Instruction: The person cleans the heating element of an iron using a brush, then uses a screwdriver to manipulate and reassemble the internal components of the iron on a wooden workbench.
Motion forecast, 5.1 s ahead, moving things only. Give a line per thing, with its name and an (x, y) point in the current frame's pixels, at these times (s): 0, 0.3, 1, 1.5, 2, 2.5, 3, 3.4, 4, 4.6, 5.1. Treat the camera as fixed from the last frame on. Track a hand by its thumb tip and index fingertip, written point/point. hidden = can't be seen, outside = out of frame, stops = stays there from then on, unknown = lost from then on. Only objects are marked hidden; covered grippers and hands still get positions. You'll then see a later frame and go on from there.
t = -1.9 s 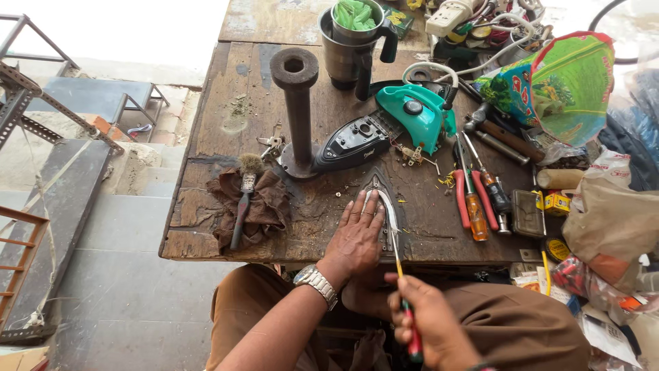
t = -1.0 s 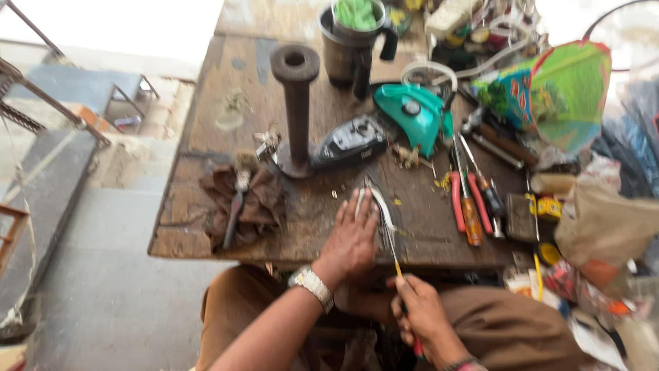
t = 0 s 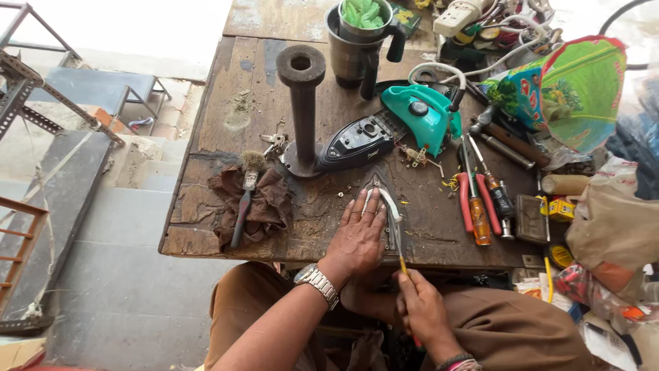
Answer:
long screwdriver with red and green handle: (406, 278) (405, 275) (410, 262) (415, 270) (416, 305) (401, 331) (405, 318) (397, 307) (400, 314) stops
iron soleplate with white heating element: (380, 214) (380, 214) (380, 210) (385, 208) (396, 212) (395, 204) stops
left hand: (378, 238)/(382, 204) (382, 233)/(382, 203) (380, 232)/(381, 200) (386, 230)/(386, 195) (382, 214)/(391, 185) (377, 213)/(383, 189) (375, 218)/(384, 187) (375, 217)/(383, 188) (378, 227)/(374, 215) (386, 238)/(384, 230) (167, 203)/(136, 188)
right hand: (400, 276)/(393, 281) (404, 270)/(398, 278) (414, 254)/(397, 257) (407, 271)/(398, 275) (417, 312)/(406, 311) (406, 339)/(391, 341) (408, 312)/(391, 316) (402, 306)/(386, 316) (399, 318)/(385, 322) stops

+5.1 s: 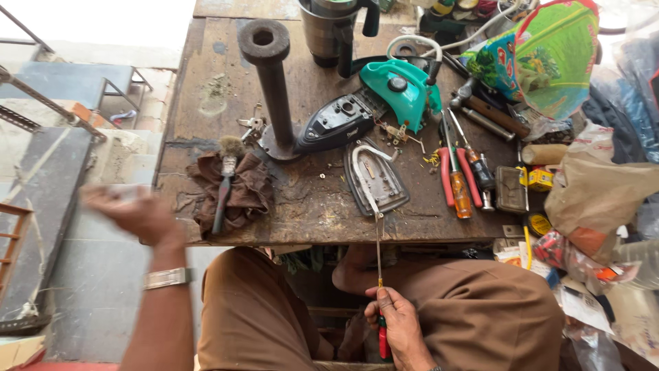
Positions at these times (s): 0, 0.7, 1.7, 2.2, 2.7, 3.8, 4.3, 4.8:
long screwdriver with red and green handle: (381, 289) (394, 285) (387, 286) (381, 291) (383, 286) (349, 278) (360, 279) (397, 289)
left hand: (139, 193)/(104, 179) (369, 217)/(364, 206) (321, 197)/(323, 203) (360, 187)/(366, 168) (364, 193)/(363, 181) (371, 196)/(366, 157) (361, 195)/(356, 160) (361, 212)/(354, 165)
right hand: (382, 292)/(368, 296) (394, 289)/(381, 289) (387, 288)/(373, 291) (380, 292)/(369, 294) (384, 289)/(372, 292) (345, 274)/(337, 276) (358, 282)/(350, 278) (394, 291)/(389, 280)

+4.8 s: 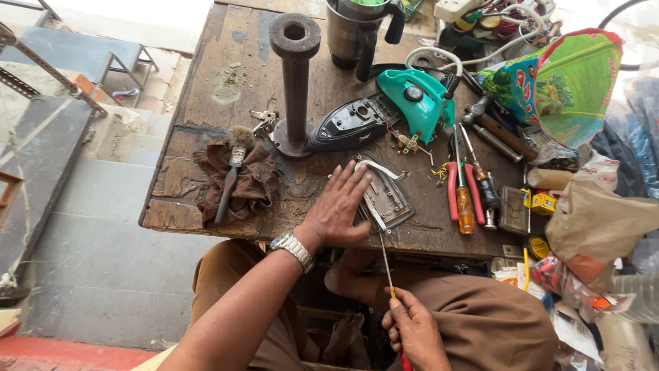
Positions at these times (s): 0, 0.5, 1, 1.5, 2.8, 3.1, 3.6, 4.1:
long screwdriver with red and green handle: (394, 301) (388, 297) (387, 291) (375, 285) (379, 289) (370, 288) (377, 299) (378, 299)
left hand: (369, 220)/(368, 171) (366, 240)/(364, 185) (363, 240)/(365, 183) (359, 236)/(367, 180) (358, 233)/(366, 181) (353, 233)/(367, 181) (353, 232)/(369, 180) (358, 230)/(352, 163)
right hand: (392, 302)/(387, 291) (387, 298)/(380, 289) (384, 289)/(381, 282) (374, 285)/(372, 277) (375, 277)/(369, 263) (368, 277)/(366, 263) (375, 279)/(367, 274) (378, 288)/(370, 281)

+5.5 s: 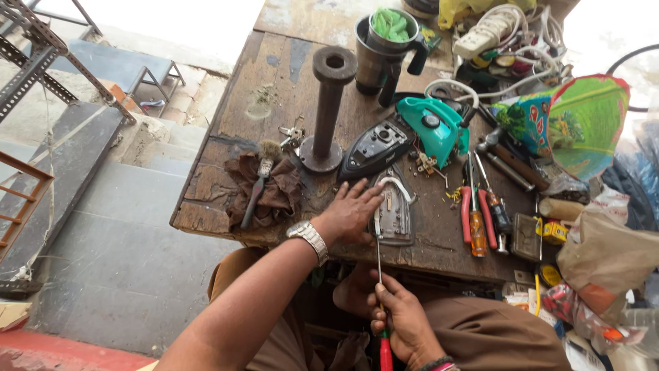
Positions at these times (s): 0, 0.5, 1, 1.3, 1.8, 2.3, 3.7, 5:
long screwdriver with red and green handle: (382, 309) (394, 315) (401, 336) (444, 288) (441, 285) (425, 289) (401, 314) (399, 319)
iron soleplate with white heating element: (392, 210) (396, 211) (396, 208) (396, 208) (396, 208) (396, 208) (399, 210) (402, 220)
paintbrush with dark handle: (259, 182) (259, 182) (259, 182) (259, 182) (266, 181) stops
left hand: (369, 241)/(382, 194) (379, 250)/(383, 197) (376, 228)/(376, 190) (369, 291)/(373, 248) (294, 158)/(269, 124) (316, 220)/(300, 180) (382, 249)/(387, 198) (379, 225)/(394, 196)
right hand: (378, 287)/(370, 277) (391, 301)/(380, 296) (395, 351)/(386, 338) (433, 316)/(422, 303) (429, 307)/(423, 293) (417, 311)/(412, 298) (403, 323)/(398, 311) (397, 336)/(395, 328)

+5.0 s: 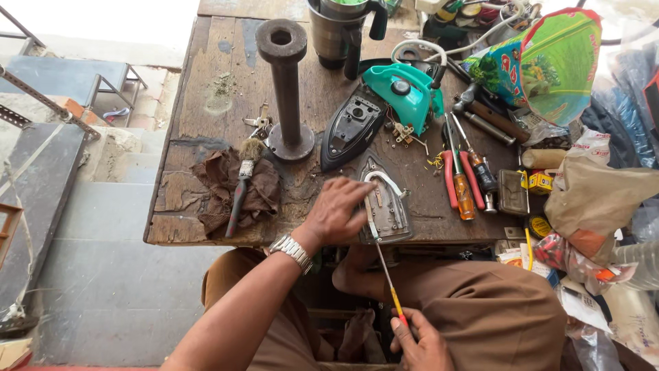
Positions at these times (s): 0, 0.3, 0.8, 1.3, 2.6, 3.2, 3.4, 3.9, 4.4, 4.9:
long screwdriver with red and green handle: (396, 302) (396, 303) (401, 298) (389, 289) (387, 286) (394, 295) (395, 287) (388, 279) (392, 283) (385, 271)
left hand: (362, 213)/(373, 180) (402, 191)/(403, 160) (398, 198)/(394, 169) (398, 186)/(397, 162) (394, 195)/(400, 168) (375, 244)/(363, 172) (373, 242)/(363, 173) (372, 242)/(367, 177) stops
right hand: (396, 320)/(394, 311) (393, 321)/(390, 314) (398, 318)/(393, 314) (382, 275)/(373, 275) (378, 265)/(372, 262) (385, 262)/(379, 260) (387, 258)/(380, 260) (378, 251)/(373, 260) (386, 256)/(376, 268) (382, 246)/(374, 257)

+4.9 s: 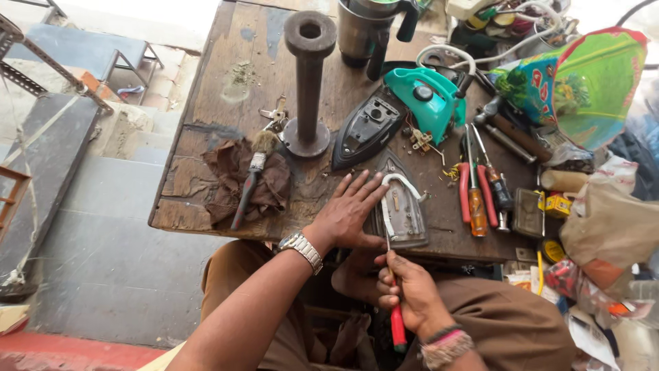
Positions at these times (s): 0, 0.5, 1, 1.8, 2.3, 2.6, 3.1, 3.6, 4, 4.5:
long screwdriver with red and green handle: (392, 277) (394, 281) (390, 278) (392, 276) (388, 262) (384, 262) (384, 248) (386, 244) (385, 256) (435, 262)
iron soleplate with white heating element: (399, 208) (401, 208) (403, 209) (401, 205) (401, 204) (401, 204) (400, 202) (400, 200) (401, 199) (399, 194)
left hand: (380, 245)/(385, 183) (385, 248)/(382, 177) (382, 248)/(383, 179) (382, 247)/(378, 177) (382, 241)/(379, 173) (382, 242)/(379, 172) (376, 235)/(379, 170) (379, 232)/(376, 172) (380, 237)/(375, 172) (386, 241)/(394, 198)
right hand: (391, 252)/(382, 262) (394, 259)/(382, 269) (392, 258)/(377, 264) (392, 257)/(380, 261) (391, 244)/(375, 249) (389, 244)/(375, 251) (389, 230)/(373, 234) (386, 225)/(375, 234) (386, 244)/(375, 246) (434, 253)/(419, 261)

